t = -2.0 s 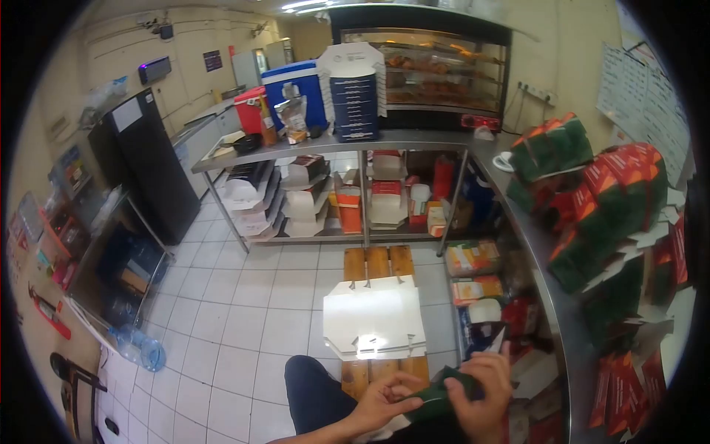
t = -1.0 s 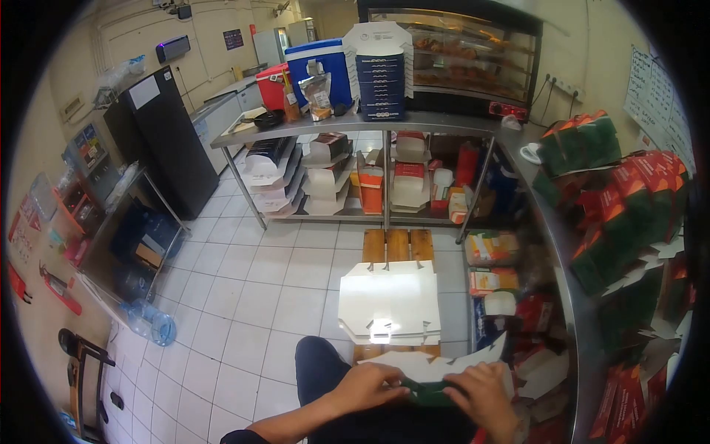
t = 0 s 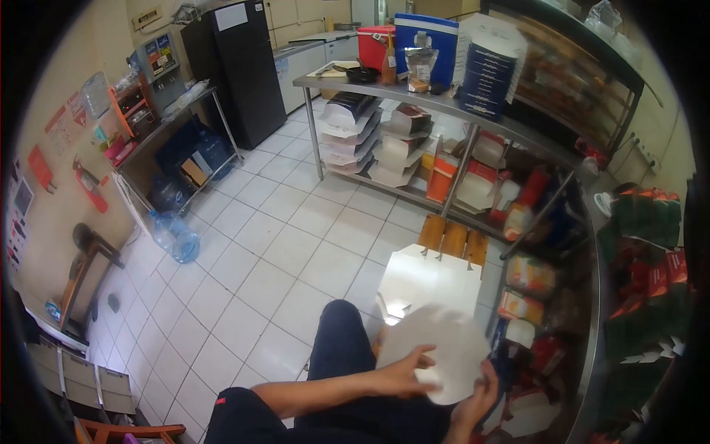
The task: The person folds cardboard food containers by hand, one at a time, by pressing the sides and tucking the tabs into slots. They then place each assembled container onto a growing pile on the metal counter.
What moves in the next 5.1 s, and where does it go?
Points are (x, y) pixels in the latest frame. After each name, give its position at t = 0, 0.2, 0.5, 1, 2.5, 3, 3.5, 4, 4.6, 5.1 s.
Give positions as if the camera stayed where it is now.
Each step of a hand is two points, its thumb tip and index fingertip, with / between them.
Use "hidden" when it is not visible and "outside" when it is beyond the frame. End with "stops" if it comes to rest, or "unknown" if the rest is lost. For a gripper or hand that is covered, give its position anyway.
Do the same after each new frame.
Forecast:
green and red cardboard food box: (435, 353) (419, 349) (426, 341) (454, 338) (454, 372) (521, 360) (510, 388) stops
green and red cardboard food box: hidden hidden hidden hidden hidden (468, 297) (442, 292) (481, 380) (458, 392) (486, 392)
left hand: (434, 375)/(436, 353) (440, 343)/(446, 348) (443, 347)/(456, 348) (456, 375)/(466, 366) (470, 374)/(462, 372) (467, 332)/(472, 313) (426, 316)/(432, 308) (435, 391)/(446, 383) (436, 388)/(440, 359) (417, 377)/(420, 372)
right hand: (473, 383)/(477, 368) (452, 386)/(451, 377) (453, 390)/(463, 375) (472, 393)/(488, 374) (485, 387)/(494, 377) (505, 385)/(537, 383) (493, 408)/(512, 403) (488, 383)/(517, 376) (479, 398)/(489, 390) (474, 400)/(479, 392)

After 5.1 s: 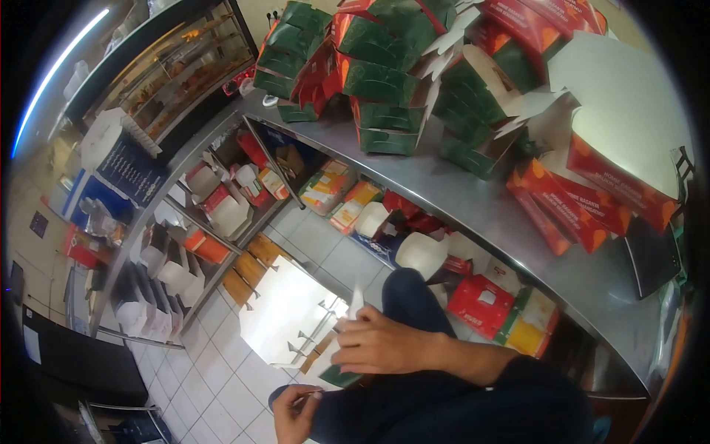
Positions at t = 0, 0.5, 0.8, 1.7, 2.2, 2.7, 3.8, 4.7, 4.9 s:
green and red cardboard food box: (344, 355) (319, 374) (307, 358) (279, 379) (277, 360) (321, 345) (471, 251) (435, 218) (435, 218)
green and red cardboard food box: (288, 312) (288, 312) (288, 312) (288, 312) (288, 312) (288, 312) (288, 312) (272, 300) (314, 318)
left hand: (320, 394)/(319, 389) (337, 402)/(325, 392) (335, 394)/(300, 367) (280, 375)/(287, 362) (303, 384)/(308, 371) (297, 379)/(304, 393) (323, 334)/(293, 318) (273, 329)/(274, 329) (301, 363)/(302, 358)
right hand: (345, 372)/(342, 362) (342, 396)/(337, 389) (330, 354)/(326, 333) (334, 367)/(317, 361) (336, 374)/(324, 353) (330, 343)/(327, 325) (438, 291)/(435, 276) (463, 240)/(477, 229) (367, 334)/(372, 282)

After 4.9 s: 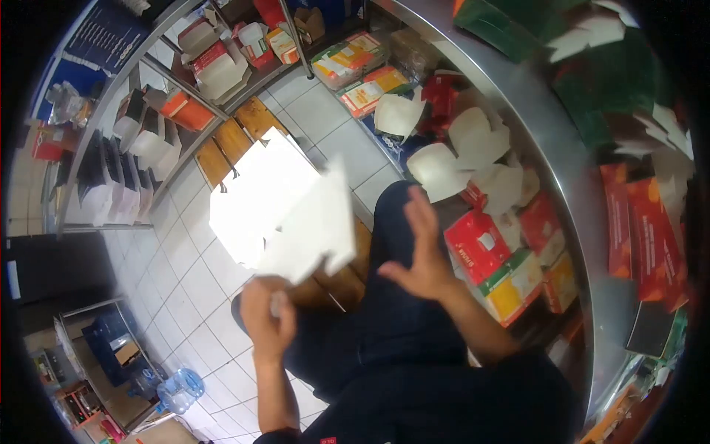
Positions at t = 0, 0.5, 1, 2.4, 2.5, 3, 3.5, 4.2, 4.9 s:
green and red cardboard food box: (308, 231) (349, 376) (317, 376) (277, 346) (274, 350) (251, 359) (301, 358) (282, 342) (473, 164)
left hand: (282, 294)/(285, 288) (334, 351)/(341, 336) (328, 394)/(297, 345) (282, 328)/(291, 291) (261, 324)/(280, 293) (282, 334)/(298, 319) (289, 367)/(298, 362) (283, 330)/(282, 338) (304, 232)/(295, 202)
right hand: (377, 270)/(406, 203) (361, 411)/(353, 398) (334, 378)/(316, 361) (346, 311)/(318, 307) (333, 338)/(305, 341) (330, 348)/(317, 319) (354, 324)/(331, 275) (325, 319)/(317, 294) (460, 189)/(484, 168)

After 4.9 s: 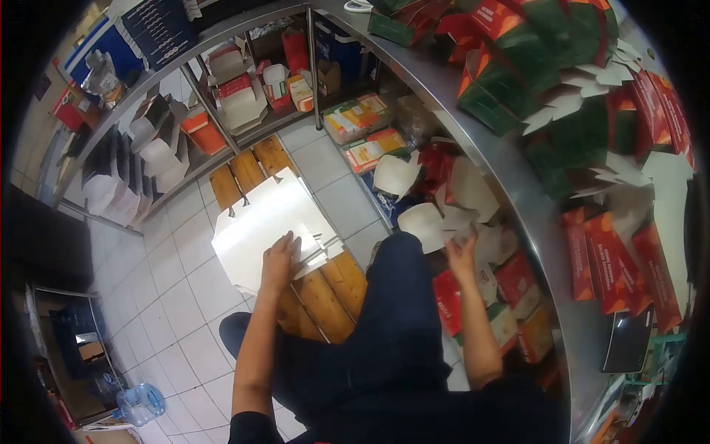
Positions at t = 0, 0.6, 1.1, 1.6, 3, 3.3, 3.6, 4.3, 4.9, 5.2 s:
green and red cardboard food box: (458, 220) (481, 249) stops
green and red cardboard food box: (268, 231) (319, 249) (359, 322) (333, 337) (316, 306) (300, 335) (265, 345) (264, 327) (322, 317) (317, 315)
left hand: (303, 267)/(298, 238) (303, 292)/(306, 286) (315, 349)/(314, 323) (308, 352)/(274, 314) (328, 358)/(323, 329) (292, 341)/(300, 309) (270, 321)/(280, 309) (284, 350)/(289, 322) (300, 350)/(299, 357) (295, 334)/(288, 345)
right hand: (445, 242)/(467, 225) (363, 282)/(373, 239) (369, 401)/(353, 368) (340, 362)/(333, 346) (371, 267)/(368, 254) (350, 319)/(332, 301) (326, 335)/(313, 321) (323, 362)/(314, 327) (356, 308)/(336, 287) (331, 304)/(331, 289)

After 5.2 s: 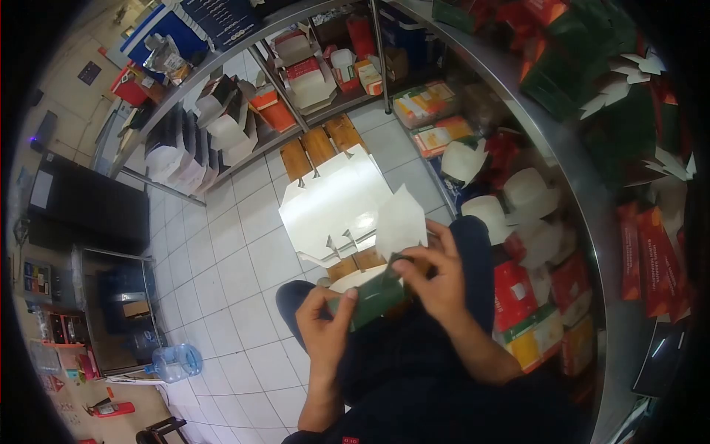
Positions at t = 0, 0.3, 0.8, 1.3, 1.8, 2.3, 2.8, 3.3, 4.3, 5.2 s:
green and red cardboard food box: (383, 272) (380, 272) (513, 171) (534, 194) stops
green and red cardboard food box: (333, 206) (333, 206) (333, 206) (339, 197) (401, 298) (412, 304) (422, 279) (384, 271) (356, 265) (381, 269)
left hand: (355, 294)/(346, 305) (371, 284)/(356, 296) (376, 230)/(372, 199) (343, 196)/(342, 193) (380, 315)/(386, 303) (397, 307)/(384, 261) (376, 305)/(381, 296) (389, 320)/(381, 280) (359, 277)/(365, 267) (350, 295)/(345, 310)
right hand: (396, 267)/(398, 252) (384, 297)/(386, 267) (497, 205)/(522, 192) (480, 241)/(506, 219) (420, 290)/(436, 267) (424, 312)/(409, 286) (432, 294)/(427, 279) (409, 272)/(408, 265) (403, 293)/(399, 272) (397, 274)/(404, 257)

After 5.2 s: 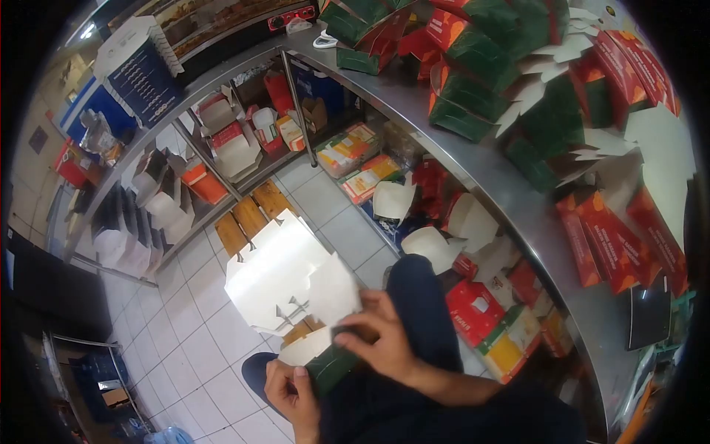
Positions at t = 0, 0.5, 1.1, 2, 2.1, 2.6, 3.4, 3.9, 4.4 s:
green and red cardboard food box: (327, 333) (371, 233) hidden hidden hidden hidden hidden hidden hidden
green and red cardboard food box: (275, 274) (275, 274) (279, 271) (366, 346) (357, 357) (373, 337) (354, 349) (355, 346) (315, 314)
left hand: (301, 366)/(302, 379) (284, 285)/(266, 276) (294, 288)/(291, 282) (341, 361)/(337, 341) (338, 367)/(323, 341) (328, 383)/(327, 373) (346, 374)/(335, 369) (375, 375)/(336, 347) (337, 363)/(312, 335)
right hand: (340, 339)/(342, 322) (382, 279)/(399, 244) (437, 279)/(457, 257) (362, 364)/(356, 344) (365, 354)/(356, 337) (384, 351)/(375, 340) (357, 349)/(356, 338) (368, 324)/(375, 314) (343, 356)/(333, 341)

